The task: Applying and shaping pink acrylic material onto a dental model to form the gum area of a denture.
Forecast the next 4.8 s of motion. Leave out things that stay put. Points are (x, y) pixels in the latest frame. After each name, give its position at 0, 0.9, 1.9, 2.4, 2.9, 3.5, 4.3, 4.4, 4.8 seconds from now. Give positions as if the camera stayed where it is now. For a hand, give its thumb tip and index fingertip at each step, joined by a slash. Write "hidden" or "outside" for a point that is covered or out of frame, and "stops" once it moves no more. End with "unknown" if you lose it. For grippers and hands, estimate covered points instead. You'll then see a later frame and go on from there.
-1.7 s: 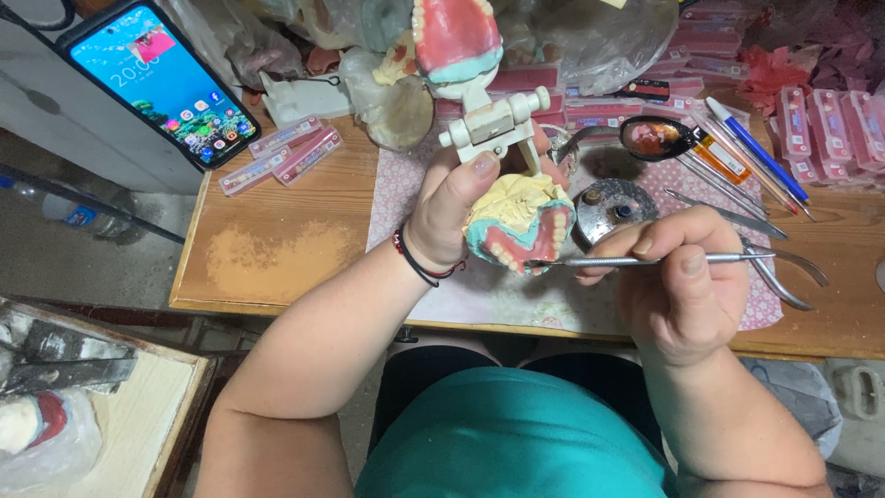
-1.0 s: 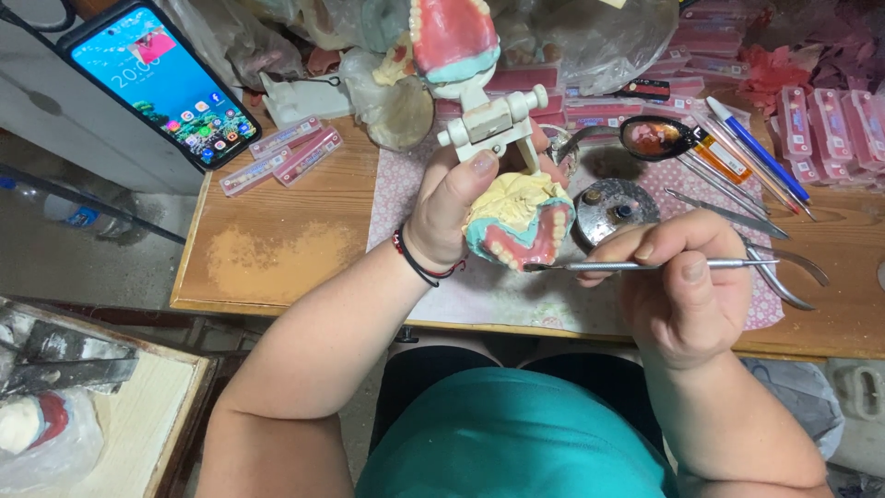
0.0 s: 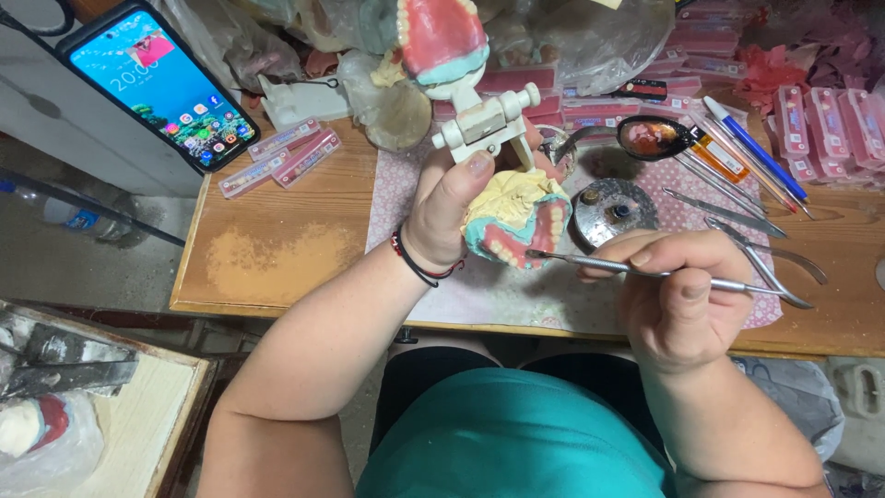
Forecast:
white dental articulator with denture models: (487, 137) (487, 138) (492, 148) (510, 161) (521, 162) (524, 153) (532, 156) stops
metal wax spatula: (655, 273) (720, 284) (728, 216) (728, 216) (732, 217) (733, 219) (662, 280) stops
left hand: (490, 161)/(537, 138) (489, 163)/(534, 134) (493, 182)/(538, 146) (518, 199)/(547, 149) (530, 197)/(551, 152) (536, 178)/(549, 127) (546, 178)/(558, 135) (549, 178)/(560, 137) (548, 176)/(556, 143)
right hand: (685, 278)/(645, 264) (745, 298)/(691, 270) (756, 194)/(721, 208) (756, 194)/(721, 208) (758, 193)/(721, 208) (760, 200)/(725, 211) (659, 283)/(633, 272) (666, 279)/(639, 265) (656, 289)/(631, 271)

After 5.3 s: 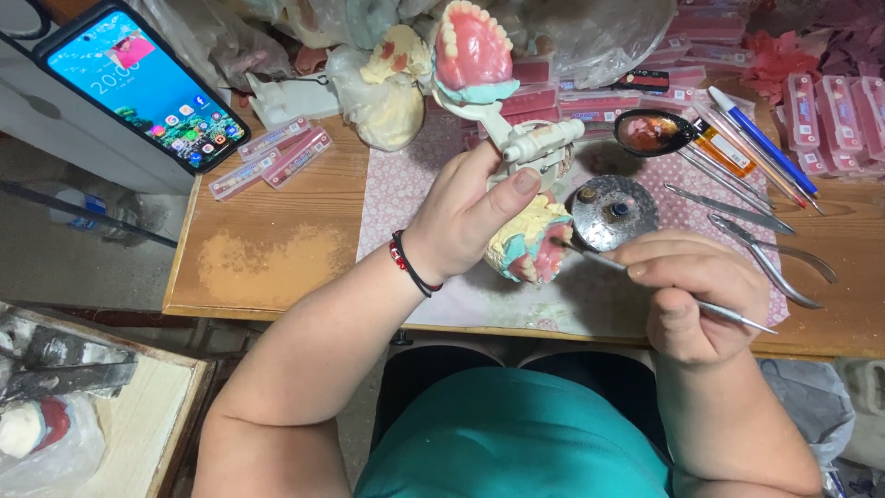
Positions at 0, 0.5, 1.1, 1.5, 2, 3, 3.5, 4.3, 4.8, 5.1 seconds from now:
white dental articulator with denture models: (521, 154) (522, 153) (523, 158) (525, 158) (520, 159) (486, 148) (486, 137) (486, 148) (483, 149) (488, 156)
metal wax spatula: (664, 286) (666, 294) (646, 315) (648, 314) (649, 321) (728, 204) stops
left hand: (532, 174)/(554, 131) (528, 176)/(552, 134) (523, 192)/(545, 141) (526, 198)/(549, 142) (521, 196)/(553, 141) (479, 188)/(514, 130) (482, 175)/(530, 141) (468, 189)/(535, 156) (466, 187)/(534, 155) (478, 197)/(517, 138)
right hand: (666, 294)/(634, 275) (669, 308)/(635, 283) (641, 335)/(608, 300) (645, 331)/(612, 299) (647, 346)/(613, 308) (745, 177)/(712, 194) stops

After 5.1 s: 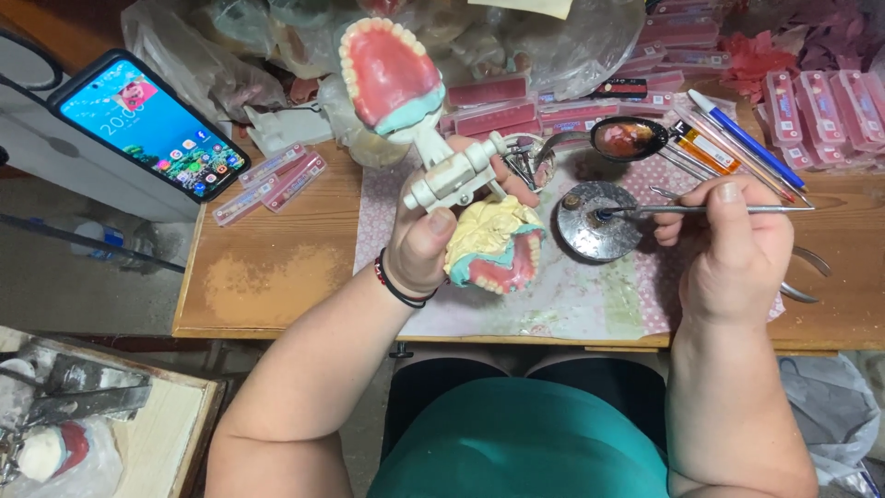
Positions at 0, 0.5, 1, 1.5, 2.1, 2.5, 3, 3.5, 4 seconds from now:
white dental articulator with denture models: (458, 177) (467, 186) (471, 173) (478, 174) (478, 172) (480, 168) (481, 163) (485, 162) (475, 166)
metal wax spatula: (707, 210) (760, 227) (734, 175) (639, 274) (623, 288) (621, 294) (618, 284) (616, 288) (617, 310)
left hand: (450, 216)/(486, 158) (483, 230)/(500, 163) (483, 210)/(489, 146) (490, 213)/(495, 149) (488, 207)/(497, 145) (487, 200)/(498, 145) (486, 191)/(510, 135) (487, 185)/(512, 132) (475, 194)/(505, 134)
right hand: (722, 182)/(691, 200) (773, 207)/(730, 215) (749, 155)/(723, 161) (645, 270)/(617, 261) (618, 295)/(599, 278) (614, 302)/(597, 283) (618, 300)/(594, 279) (610, 301)/(592, 278) (617, 333)/(589, 297)

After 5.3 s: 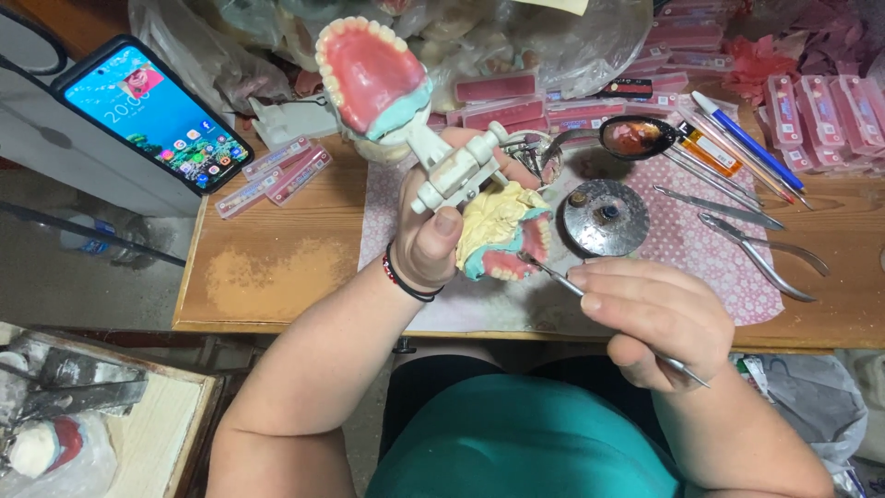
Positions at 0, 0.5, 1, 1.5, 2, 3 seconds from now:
white dental articulator with denture models: (458, 170) (451, 169) (446, 164) (446, 154) (446, 140) (453, 147)
metal wax spatula: (614, 318) (605, 326) (596, 321) (737, 207) (746, 204) (719, 181)
left hand: (457, 218)/(489, 152) (443, 215)/(480, 148) (439, 210)/(473, 143) (440, 191)/(482, 135) (439, 164)/(493, 136) (428, 165)/(504, 162)
right hand: (622, 356)/(587, 305) (613, 356)/(582, 315) (605, 362)/(578, 320) (750, 210)/(736, 196) (753, 195)/(750, 195) (669, 252)/(682, 235)

